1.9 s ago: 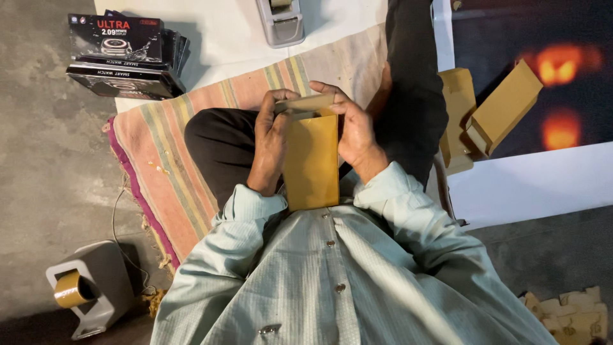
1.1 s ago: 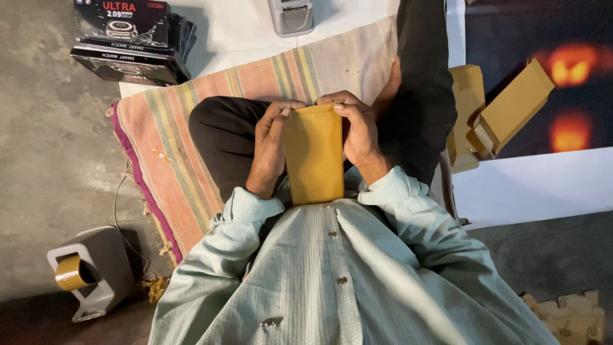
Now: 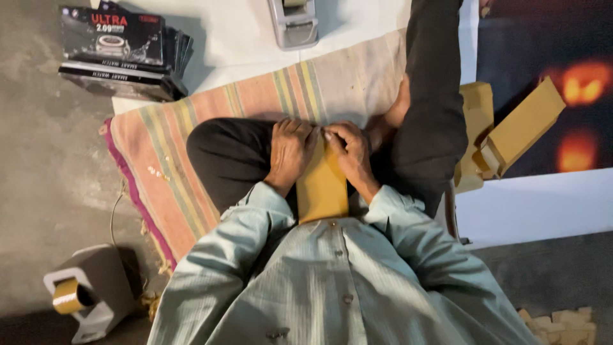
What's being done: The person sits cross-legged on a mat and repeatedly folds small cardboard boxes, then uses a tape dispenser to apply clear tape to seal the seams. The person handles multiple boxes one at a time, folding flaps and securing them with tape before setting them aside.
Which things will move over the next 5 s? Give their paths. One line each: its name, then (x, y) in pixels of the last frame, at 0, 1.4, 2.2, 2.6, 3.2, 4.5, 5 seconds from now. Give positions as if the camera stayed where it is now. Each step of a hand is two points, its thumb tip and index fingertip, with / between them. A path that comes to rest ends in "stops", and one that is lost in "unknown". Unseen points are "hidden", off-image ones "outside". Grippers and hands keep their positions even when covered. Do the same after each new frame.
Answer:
yellow-brown cardboard box: (321, 178) (309, 156) (309, 156) (309, 156) (309, 156) (315, 156) (317, 148)
strip of clear tape: hidden (288, 47) (291, 59) (290, 60) (302, 70) (315, 104) (315, 103)
left hand: (317, 132)/(311, 133) (285, 72)/(295, 48) (264, 46)/(290, 39) (295, 40)/(297, 45) (303, 52)/(305, 59) (324, 85)/(317, 94) (311, 75)/(315, 85)
right hand: (329, 135)/(328, 129) (292, 36)/(295, 39) (296, 71)/(310, 64) (295, 76)/(304, 72) (305, 84)/(307, 85) (316, 119)/(338, 112) (319, 120)/(347, 90)

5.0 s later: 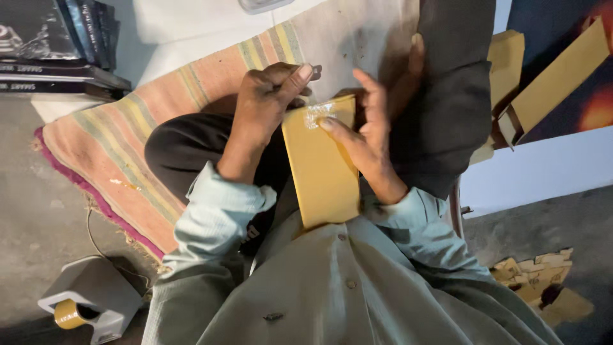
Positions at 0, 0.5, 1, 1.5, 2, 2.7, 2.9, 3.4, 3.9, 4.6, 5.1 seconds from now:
yellow-brown cardboard box: (323, 163) (327, 206) (329, 230) (336, 235) (337, 215) (327, 236) (323, 233) (326, 215) (328, 227) (332, 225) (333, 224)
strip of clear tape: (317, 105) (324, 212) (325, 228) (330, 238) hidden hidden hidden hidden hidden hidden hidden
left hand: (310, 74)/(315, 80) (316, 189)/(324, 189) (267, 239)/(258, 212) (343, 257)/(324, 230) (294, 204)/(273, 191) (290, 209)/(281, 200) (290, 200)/(280, 198) (291, 189)/(281, 180) (300, 201)/(286, 180) (302, 204)/(282, 169) (310, 199)/(290, 167)
right hand: (322, 127)/(357, 77) (322, 223)/(334, 184) (325, 246)/(339, 218) (326, 244)/(339, 216) (386, 177)/(379, 167) (334, 212)/(349, 199) (331, 210)/(352, 198) (334, 195)/(358, 184) (332, 204)/(354, 192) (342, 192)/(356, 187) (344, 190)/(357, 182)

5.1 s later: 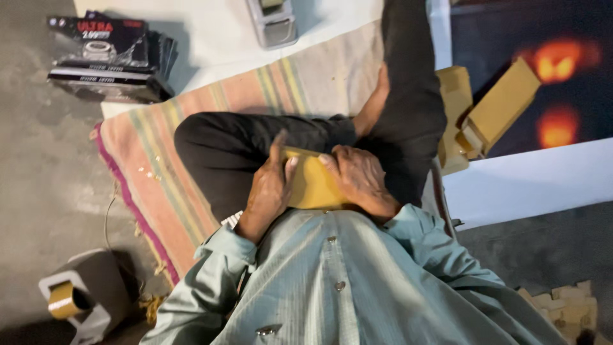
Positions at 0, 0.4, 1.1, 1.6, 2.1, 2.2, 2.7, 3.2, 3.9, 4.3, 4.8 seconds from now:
yellow-brown cardboard box: (314, 182) (314, 183) (325, 165) outside hidden hidden hidden hidden hidden hidden hidden
yellow-brown cardboard box: (500, 106) (500, 106) (500, 106) (500, 106) (500, 106) (511, 103) (524, 110) (398, 93) (303, 122) (295, 129) (303, 146)
left hand: (294, 157)/(280, 134) (293, 157)/(286, 146) (270, 123)/(279, 120) (294, 132)/(290, 124) (287, 134)/(285, 125) (289, 134)/(287, 126) (287, 137)/(286, 128) (274, 98)/(285, 90) (284, 88)/(268, 73) (262, 84)/(273, 91) (269, 98)/(264, 86)
right hand: (323, 156)/(336, 157) (318, 160)/(332, 160) (354, 164)/(362, 138) outside (461, 97)/(502, 98) (471, 110)/(523, 119) (486, 119)/(537, 133) (436, 130)/(373, 103) (309, 97)/(317, 72) (308, 105)/(307, 73) (328, 102)/(320, 109)

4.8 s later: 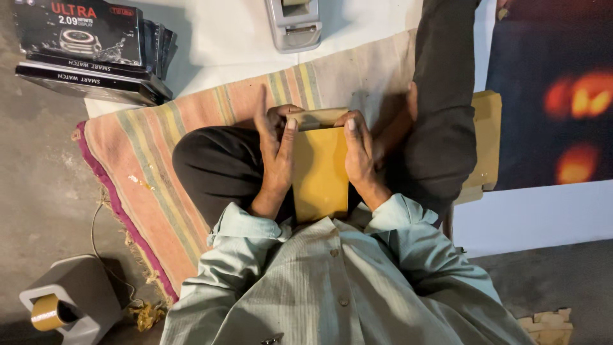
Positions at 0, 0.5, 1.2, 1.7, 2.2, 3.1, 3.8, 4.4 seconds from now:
yellow-brown cardboard box: (320, 171) (323, 171) (327, 177) (327, 177) (326, 166) (323, 157) stops
strip of clear tape: hidden hidden hidden hidden hidden (303, 25) (298, 50) (298, 60)
left hand: (291, 121)/(287, 105) (295, 122)/(304, 116) (311, 133)/(316, 135) (318, 143)/(319, 133) (301, 76)/(302, 68) (297, 77)/(300, 44) (275, 58)/(301, 47) (285, 44)/(302, 42)
right hand: (352, 124)/(340, 128) (347, 122)/(333, 120) (339, 129)/(332, 133) (345, 131)/(336, 132) (337, 110)/(337, 99) (300, 10)/(303, 22) (302, 51)/(303, 51) (304, 67)/(319, 59)

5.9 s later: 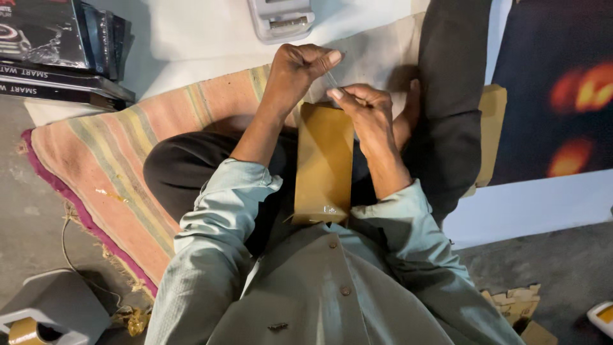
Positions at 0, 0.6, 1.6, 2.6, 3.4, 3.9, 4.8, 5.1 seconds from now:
yellow-brown cardboard box: (324, 164) (324, 164) (324, 164) (324, 164) (323, 159) (335, 185) (365, 315) (383, 338)
strip of clear tape: (332, 77) (332, 103) (339, 98) (330, 107) (327, 111) (339, 127) (368, 279) (374, 290)
left hand: (336, 57)/(331, 66) (347, 79)/(336, 91) (348, 74)/(345, 83) (350, 84)/(342, 90) (341, 94)/(337, 90) (350, 105)/(342, 106) (372, 271)/(366, 247) (386, 296)/(381, 278)
right hand: (333, 94)/(333, 92) (338, 113)/(353, 106) (339, 115)/(346, 105) (337, 113)/(340, 119) (335, 109)/(362, 107) (338, 143)/(361, 112) (361, 285)/(368, 234) (373, 300)/(380, 267)

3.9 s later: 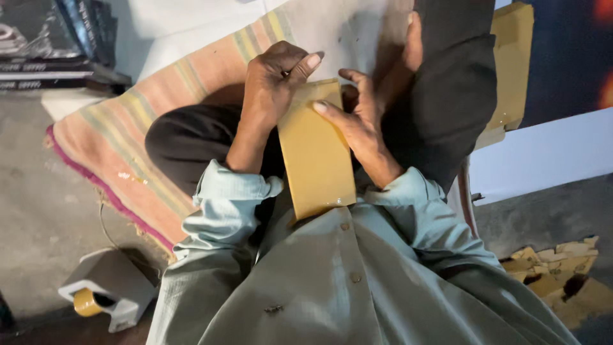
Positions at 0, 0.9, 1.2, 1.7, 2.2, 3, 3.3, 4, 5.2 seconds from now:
yellow-brown cardboard box: (317, 150) (323, 265) (338, 286) (356, 299) (355, 296) (321, 243) (284, 215) (320, 213) (289, 232)
strip of clear tape: (315, 88) (324, 232) (336, 244) (360, 256) (335, 257) hidden hidden (261, 194) (214, 207)
left hand: (317, 61)/(312, 65) (322, 222)/(318, 199) (339, 247)/(337, 230) (341, 255)/(340, 234) (355, 297)/(343, 285) (332, 253)/(298, 220) (269, 199)/(237, 181) (254, 219)/(247, 181) (198, 223)/(222, 171)
right hand: (317, 107)/(341, 71) (331, 243)/(337, 192) (339, 255)/(346, 223) (367, 260)/(370, 264) (355, 247)/(356, 239) (341, 211)/(317, 182) (320, 182)/(326, 156) (365, 179)/(369, 160) (339, 261)/(330, 269)

